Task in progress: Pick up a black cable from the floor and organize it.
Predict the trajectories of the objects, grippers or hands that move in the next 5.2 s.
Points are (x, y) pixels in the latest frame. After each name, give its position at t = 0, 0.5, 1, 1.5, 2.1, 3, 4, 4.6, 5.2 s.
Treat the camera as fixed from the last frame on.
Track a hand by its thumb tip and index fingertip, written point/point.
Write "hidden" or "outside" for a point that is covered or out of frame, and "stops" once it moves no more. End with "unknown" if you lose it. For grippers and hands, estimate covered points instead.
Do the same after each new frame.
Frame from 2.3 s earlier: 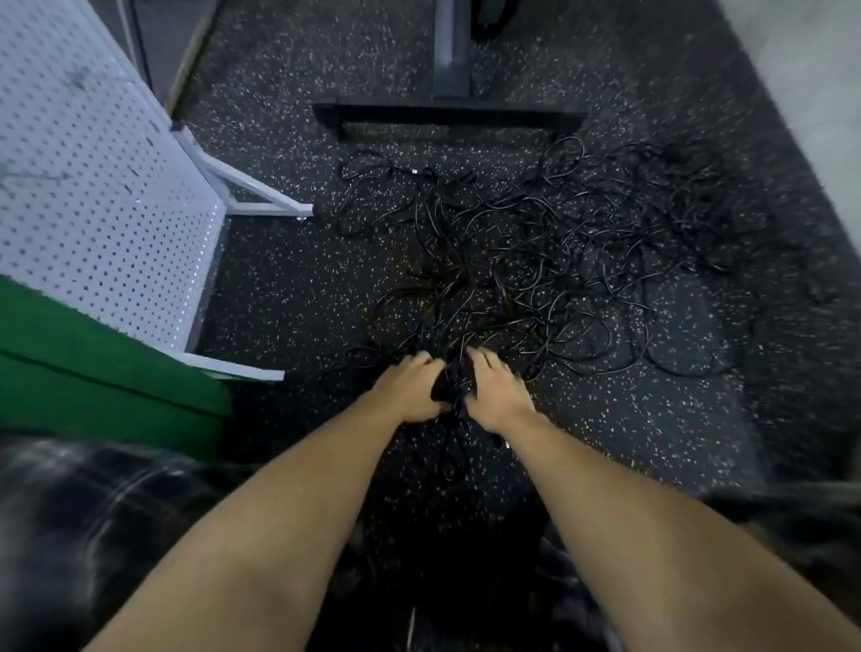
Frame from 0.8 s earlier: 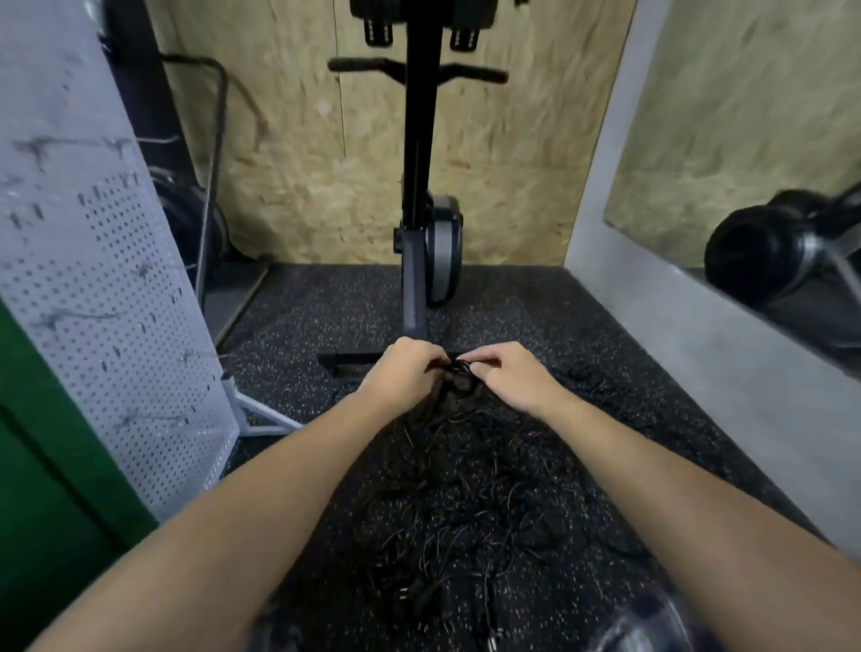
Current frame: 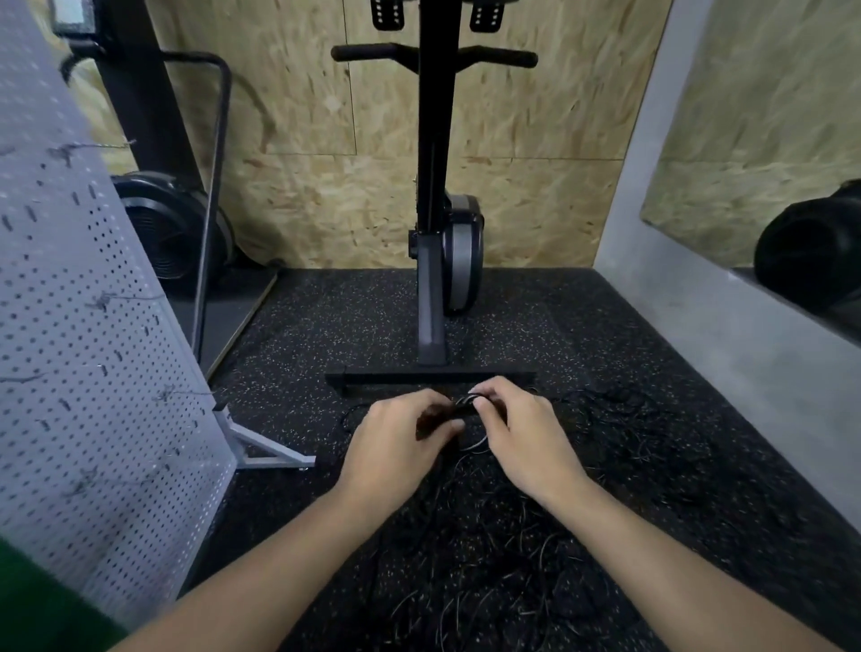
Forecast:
black power cable: (460, 414) (463, 394) (475, 406) (446, 418) (470, 421) (411, 411) (424, 436) (434, 402) (473, 432)
left hand: (458, 419)/(454, 404) (440, 381)/(439, 381) (471, 407)/(470, 385) (420, 381)/(426, 406) (455, 477)/(442, 486) (380, 354)/(392, 362) (424, 400)/(436, 406) (371, 351)/(394, 368) (494, 478)/(489, 463)
right hand: (478, 397)/(470, 393) (499, 379)/(496, 388) (500, 384)/(495, 391) (503, 389)/(489, 390) (507, 371)/(496, 372) (419, 467)/(410, 453) (437, 437)/(430, 458) (464, 424)/(462, 447) (470, 377)/(455, 388)

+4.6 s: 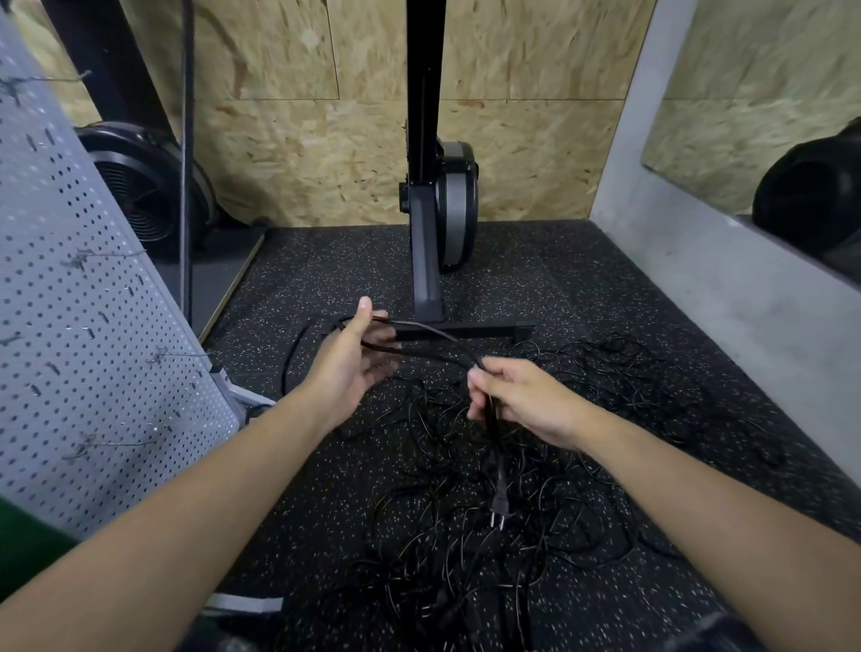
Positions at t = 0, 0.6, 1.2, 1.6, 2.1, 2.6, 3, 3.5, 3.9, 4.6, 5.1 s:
black power cable: (437, 354) (479, 382) (432, 388) (431, 381) (411, 344) (437, 351) (438, 343) (481, 341) (486, 372) (458, 367) (480, 338)
left hand: (370, 304)/(394, 321) (500, 426)/(494, 412) (437, 363)/(440, 365) (437, 405)/(434, 405) (416, 378)/(414, 378) (409, 335)/(416, 317) (415, 327)/(414, 316) (452, 453)/(452, 460) (428, 382)/(429, 387) (444, 345)/(439, 340) (434, 337)/(447, 345)
right hand: (468, 375)/(467, 398) (474, 327)/(459, 339) (459, 413)/(450, 402) (497, 385)/(463, 390) (494, 337)/(479, 351) (462, 363)/(453, 347) (441, 366)/(442, 375) (483, 353)/(464, 354) (512, 352)/(501, 358) (465, 400)/(473, 412) (496, 349)/(487, 365)

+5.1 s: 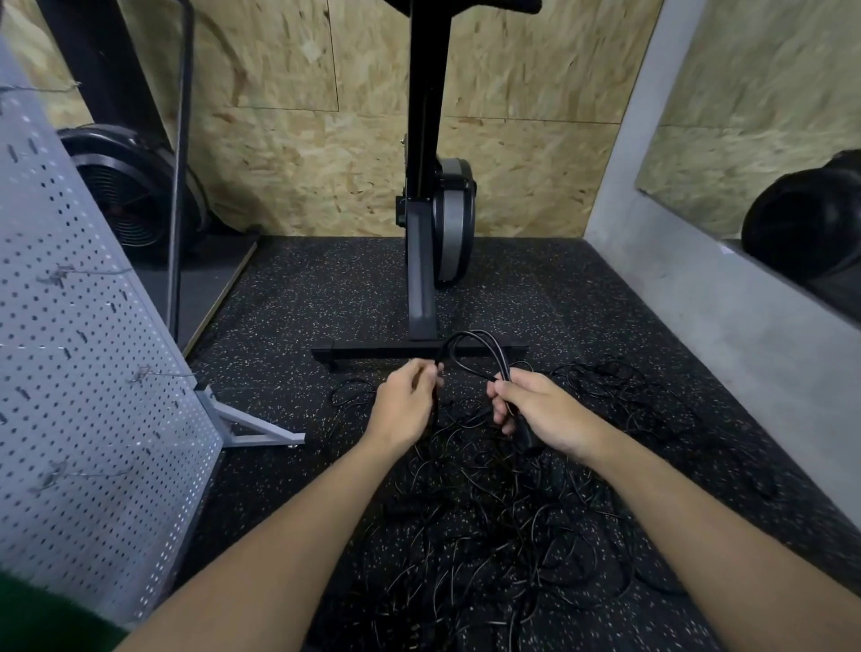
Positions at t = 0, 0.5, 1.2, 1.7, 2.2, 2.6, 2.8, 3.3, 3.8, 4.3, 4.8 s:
black power cable: (479, 370) (482, 374) (525, 360) (488, 375) (483, 387) (483, 380) (484, 377) (521, 358) (488, 402) (474, 405) (481, 390)
left hand: (432, 366)/(444, 374) (458, 372)/(465, 373) (490, 449)/(480, 460) (484, 389)/(471, 373) (449, 364)/(437, 351) (453, 382)/(461, 391) (457, 378)/(456, 383) (462, 461)/(467, 451) (475, 404)/(465, 386) (442, 401)/(447, 388) (437, 424)/(433, 415)
right hand: (495, 382)/(487, 399) (492, 385)/(473, 384) (518, 353)/(511, 380) (491, 379)/(480, 395) (482, 403)/(479, 431) (486, 393)/(474, 399) (478, 404)/(469, 414) (513, 370)/(502, 387) (473, 413)/(470, 417) (483, 424)/(480, 442) (497, 407)/(488, 418)

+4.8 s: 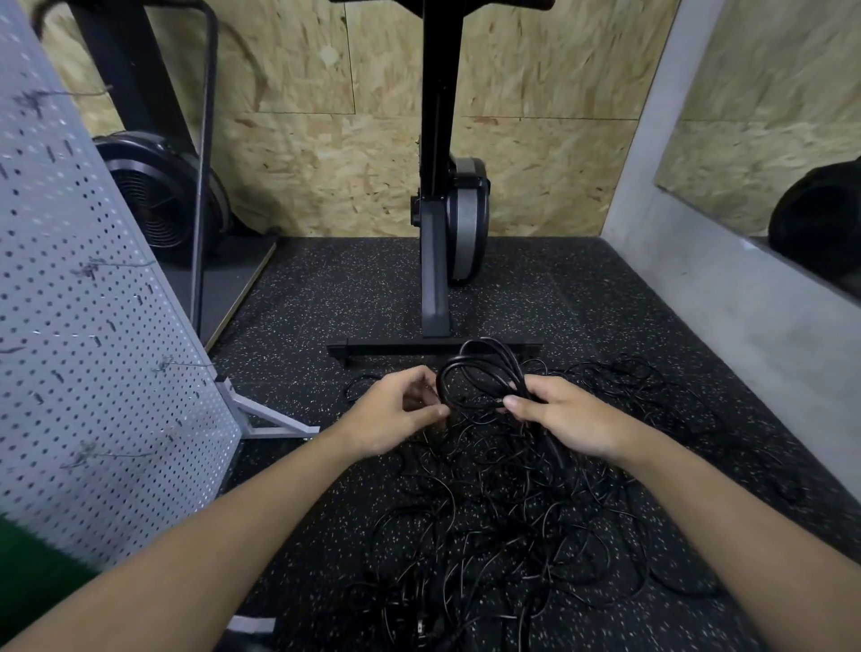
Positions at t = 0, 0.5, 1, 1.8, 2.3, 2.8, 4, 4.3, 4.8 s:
black power cable: (487, 379) (528, 348) (509, 362) (551, 345) (503, 380) (474, 406) (490, 382) (478, 390) (498, 369)
left hand: (444, 413)/(440, 404) (444, 415)/(443, 422) (495, 413)/(500, 420) (497, 447)/(480, 480) (480, 405)/(473, 388) (470, 394)/(458, 381) (450, 379)/(453, 382) (445, 368)/(445, 369) (452, 365)/(453, 386)
right hand: (503, 396)/(494, 406) (526, 357)/(520, 373) (500, 376)/(494, 395) (538, 354)/(533, 360) (503, 390)/(509, 384) (464, 417)/(480, 432) (484, 396)/(471, 393) (459, 406)/(459, 419) (481, 379)/(481, 407)

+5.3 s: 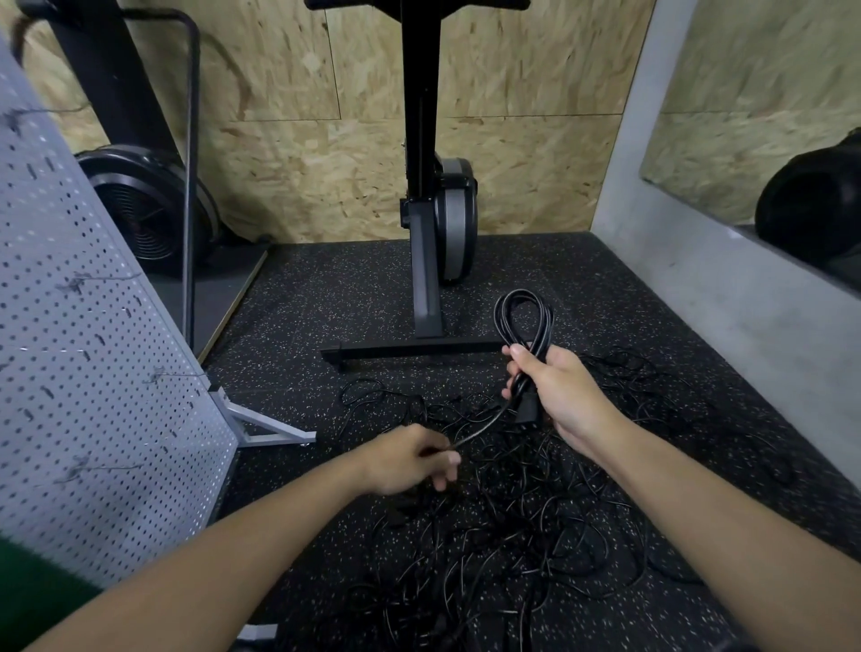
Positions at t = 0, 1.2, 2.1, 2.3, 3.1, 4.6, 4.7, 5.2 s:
black power cable: (523, 343) (456, 437) (436, 379) (473, 348) (442, 431) (483, 365) (484, 362) (467, 370)
left hand: (461, 453)/(453, 478) (454, 408)/(458, 398) (425, 399)/(426, 419) (444, 386)/(456, 406) (449, 395)/(444, 389) (470, 375)/(450, 355) (474, 375)/(459, 361) (452, 358)/(457, 354)
right hand: (513, 346)/(500, 359) (461, 457)/(483, 464) (450, 411)/(437, 384) (482, 368)/(492, 344) (462, 454)/(442, 421) (476, 392)/(472, 355) (476, 387)/(471, 352) (461, 394)/(462, 356)

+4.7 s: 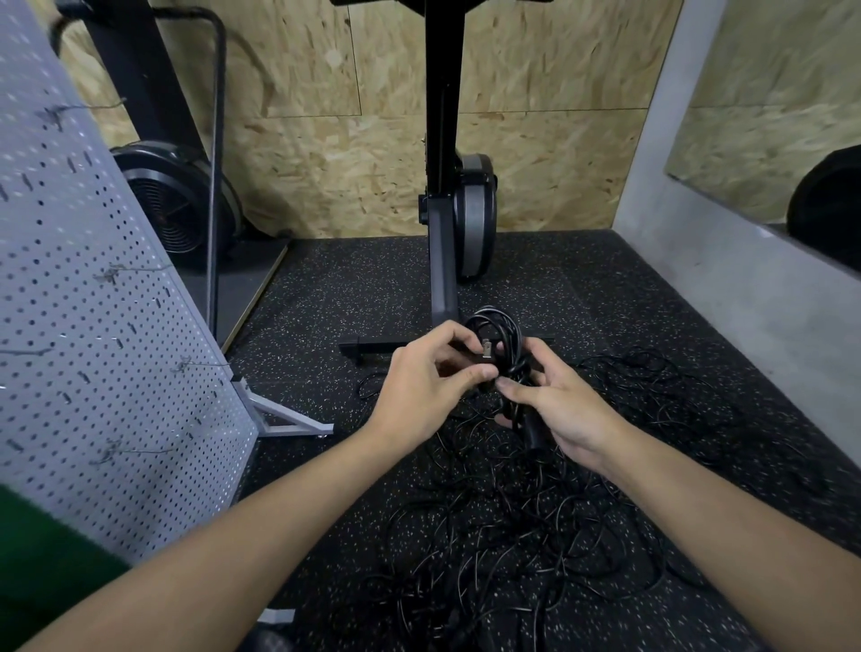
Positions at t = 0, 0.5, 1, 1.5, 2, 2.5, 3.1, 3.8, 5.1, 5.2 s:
black power cable: (504, 358) (487, 366) (491, 379) (490, 375) (490, 375) (491, 376) (473, 386) (440, 396) (425, 420) (413, 417)
left hand: (495, 370)/(479, 356) (472, 353)/(477, 350) (471, 362)/(480, 345) (488, 366)/(470, 364) (474, 368)/(477, 366) (471, 378)/(465, 365) (462, 389)/(457, 353) (431, 390)/(437, 374) (404, 448)/(410, 404) (394, 448)/(393, 413)
right hand: (495, 383)/(492, 348) (481, 389)/(482, 351) (478, 380)/(474, 362) (486, 382)/(478, 369) (489, 384)/(484, 369) (487, 374)/(485, 359) (485, 395)/(472, 382) (457, 405)/(440, 389) (456, 443)/(435, 405) (468, 437)/(451, 397)

